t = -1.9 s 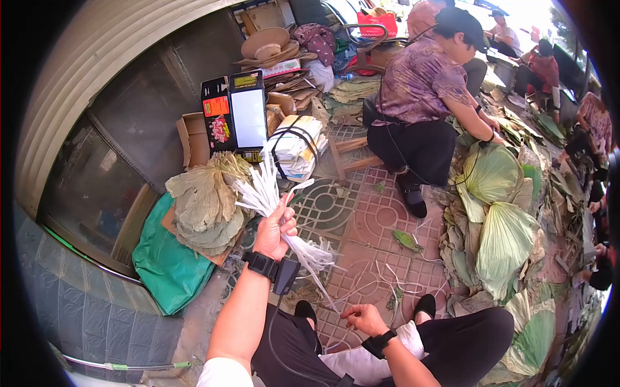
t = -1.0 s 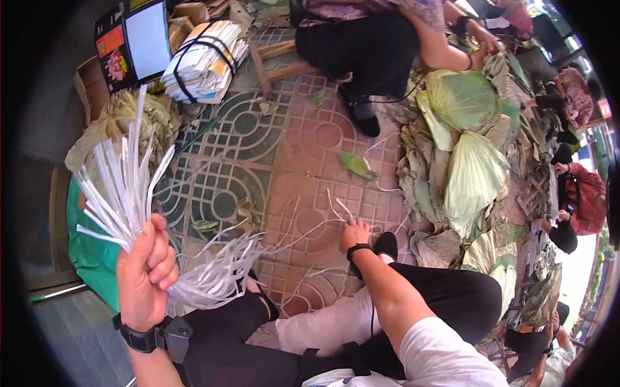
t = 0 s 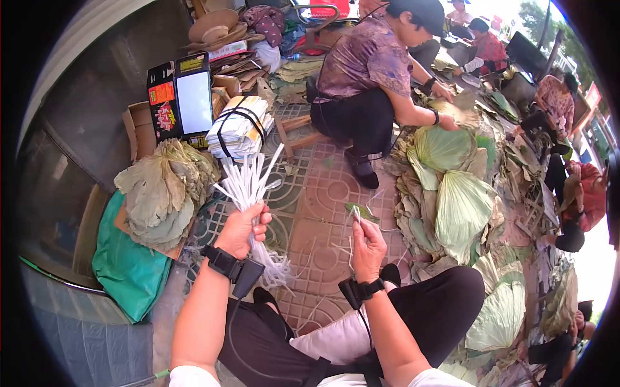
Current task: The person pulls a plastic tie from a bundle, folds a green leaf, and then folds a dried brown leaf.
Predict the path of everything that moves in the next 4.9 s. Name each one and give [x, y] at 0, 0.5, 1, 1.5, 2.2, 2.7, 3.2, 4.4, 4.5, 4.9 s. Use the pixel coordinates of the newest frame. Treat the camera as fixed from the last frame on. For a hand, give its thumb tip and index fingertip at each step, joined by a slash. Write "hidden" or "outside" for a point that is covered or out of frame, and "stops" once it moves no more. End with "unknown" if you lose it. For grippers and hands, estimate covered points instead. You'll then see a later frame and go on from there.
bundle of white plastic ties: [254, 221] [258, 217] [251, 209] [233, 217] [269, 215] [220, 218] [171, 241] [194, 236] [189, 242] [187, 240]
single white plastic tie: [356, 224] [272, 242] [273, 227] hidden hidden hidden hidden hidden hidden hidden
single white plastic tie: [354, 254] [354, 254] [354, 254] [354, 254] [298, 216] [268, 245] hidden hidden hidden hidden
left hand: [260, 202]/[265, 209] [262, 199]/[272, 203] [253, 186]/[266, 190] [235, 196]/[243, 202] [277, 196]/[287, 204] [216, 189]/[227, 196] [160, 216]/[169, 213] [194, 206]/[204, 209] [186, 213]/[196, 215] [185, 215]/[196, 221]
right hand: [356, 224]/[358, 219] [285, 262]/[284, 253] [296, 268]/[295, 261] [354, 273]/[357, 264] [303, 235]/[301, 224] [301, 253]/[302, 249] [314, 317]/[314, 316] [331, 286]/[330, 283] [322, 299]/[317, 292] [311, 273]/[314, 272]

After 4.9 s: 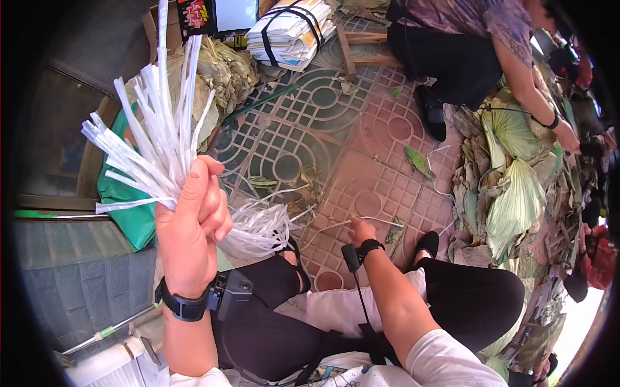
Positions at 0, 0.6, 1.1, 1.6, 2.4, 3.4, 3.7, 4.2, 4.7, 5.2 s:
bundle of white plastic ties: [199, 211] [236, 211] [235, 202] [276, 196] [149, 229] [371, 161] [355, 152] [465, 177] [389, 151] [395, 157]
single white plastic tie: [344, 223] [353, 220] [376, 208] [364, 234] hidden hidden hidden hidden hidden hidden
single white plastic tie: [339, 199] [339, 199] [339, 199] [339, 199] [339, 199] [497, 174] [513, 206] [526, 191] [465, 193] [422, 198]
left hand: [195, 161]/[218, 168] [235, 159]/[262, 163] [240, 157]/[261, 174] [280, 162]/[307, 167] [131, 196]/[151, 195] [396, 117]/[395, 132] [382, 116]/[380, 124] [505, 179]/[489, 156] [425, 127]/[415, 130] [434, 128]/[426, 138]
right hand: [350, 219]/[351, 217] [345, 226]/[346, 219] [376, 203]/[377, 205] [319, 262]/[333, 265] [321, 239]/[319, 234] [512, 183]/[521, 162] [534, 213]/[532, 196] [543, 190]/[528, 161] [501, 202]/[497, 198] [481, 190]/[465, 171]

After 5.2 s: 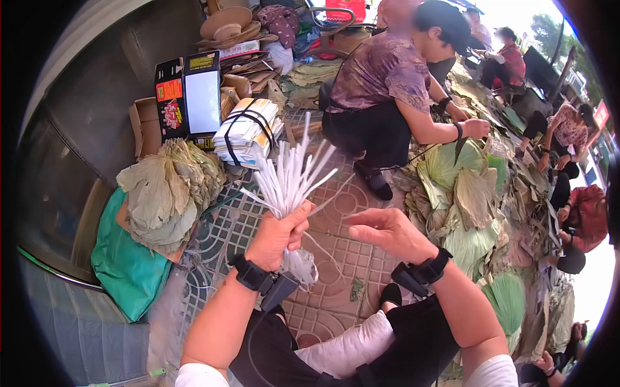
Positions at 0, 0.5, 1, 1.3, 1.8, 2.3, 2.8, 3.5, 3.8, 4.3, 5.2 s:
bundle of white plastic ties: [290, 224] [281, 239] [257, 223] [269, 227] [254, 231] [179, 250] [155, 263] [195, 247] [293, 222] [362, 242] [377, 231]
single white plastic tie: hidden hidden [396, 279] [379, 225] [274, 252] [223, 284] hidden hidden hidden hidden hidden
single white plastic tie: hidden hidden hidden hidden hidden hidden [247, 270] [302, 249] [361, 249] [384, 233] [398, 218]
left hand: [307, 203]/[310, 209] [293, 218]/[296, 232] [256, 204]/[255, 225] [278, 207]/[283, 219] [254, 207]/[268, 211] [177, 229]/[190, 227] [143, 250]/[152, 251] [192, 224]/[208, 231] [300, 195]/[310, 209] [380, 230]/[382, 242] [384, 218]/[393, 224]
right hand: [353, 229]/[348, 221] [418, 196]/[416, 198] [397, 270]/[401, 267] [374, 232]/[376, 229] [291, 288]/[285, 283] [264, 312]/[259, 311] [269, 279]/[262, 274] [334, 234]/[335, 232] [398, 246]/[387, 247] [391, 232]/[388, 230] [399, 204]/[384, 208]

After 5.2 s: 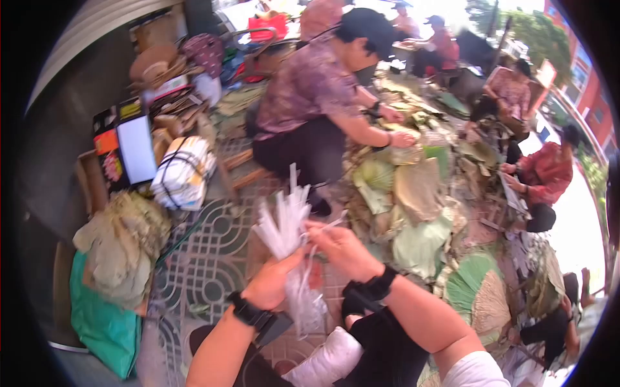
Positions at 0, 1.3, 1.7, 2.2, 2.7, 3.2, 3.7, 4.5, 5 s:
bundle of white plastic ties: [295, 263] [302, 254] [323, 269] [338, 246] [281, 292] [250, 260] [317, 263] [281, 280] [278, 249]
left hand: [299, 249]/[313, 251] [311, 276]/[314, 280] [309, 309]/[307, 317] [285, 299]/[256, 240] [294, 298]/[297, 310] [253, 239]/[262, 246] [195, 234]/[194, 236] [276, 290]/[285, 286] [262, 261]/[282, 268]
right hand: [313, 231]/[301, 237] [297, 221]/[285, 236] [364, 175]/[357, 186] [334, 207]/[326, 221] [352, 185]/[342, 188] [262, 289]/[262, 263] [305, 269]/[309, 281] [300, 309]/[308, 312] [298, 241]/[289, 261]

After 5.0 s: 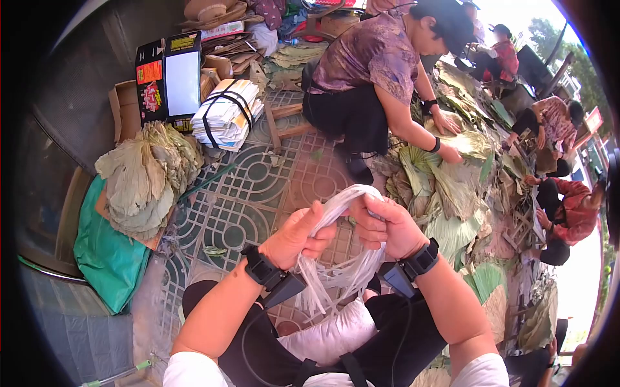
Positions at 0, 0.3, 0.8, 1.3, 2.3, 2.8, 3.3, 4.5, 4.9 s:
bundle of white plastic ties: [347, 196] [362, 197] [354, 200] [344, 204] [369, 184] [337, 215] [346, 211] [311, 225] [327, 238]
left hand: [327, 206]/[343, 219] [328, 202]/[342, 210] [334, 217]/[343, 218] [355, 226]/[357, 213] [329, 203]/[346, 226] [323, 238]/[325, 247] [317, 227]/[330, 236] [319, 211]/[307, 224] [327, 250]/[323, 251]
right hand: [370, 193]/[355, 211] [367, 205]/[336, 196] [346, 220]/[335, 184] [336, 245]/[330, 190] [378, 216]/[369, 212] [383, 259]/[385, 189] [374, 220]/[365, 241] [335, 264]/[335, 232] [345, 248]/[327, 212]

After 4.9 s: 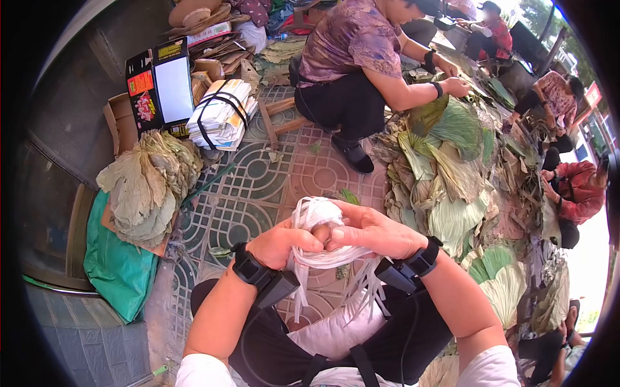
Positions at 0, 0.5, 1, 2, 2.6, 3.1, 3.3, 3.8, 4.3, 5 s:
bundle of white plastic ties: [318, 232] [322, 218] [306, 208] [316, 209] [323, 182] [322, 179] [317, 180] [323, 173] [322, 177] [331, 179]
left hand: [317, 245]/[313, 245] [322, 211]/[332, 200] [301, 193]/[315, 202] [322, 210]/[331, 203] [325, 184]/[327, 171] [322, 183]/[324, 174] [317, 184]/[320, 174] [320, 179]/[324, 168] [322, 172]/[331, 166] [336, 184]/[343, 183]
right hand: [335, 241]/[319, 205] [335, 216]/[328, 205] [331, 256]/[332, 245] [327, 239]/[331, 198] [338, 182]/[337, 180] [338, 176]/[335, 166] [335, 178]/[331, 169] [339, 171]/[346, 169] [341, 173]/[348, 171] [349, 176]/[351, 170]

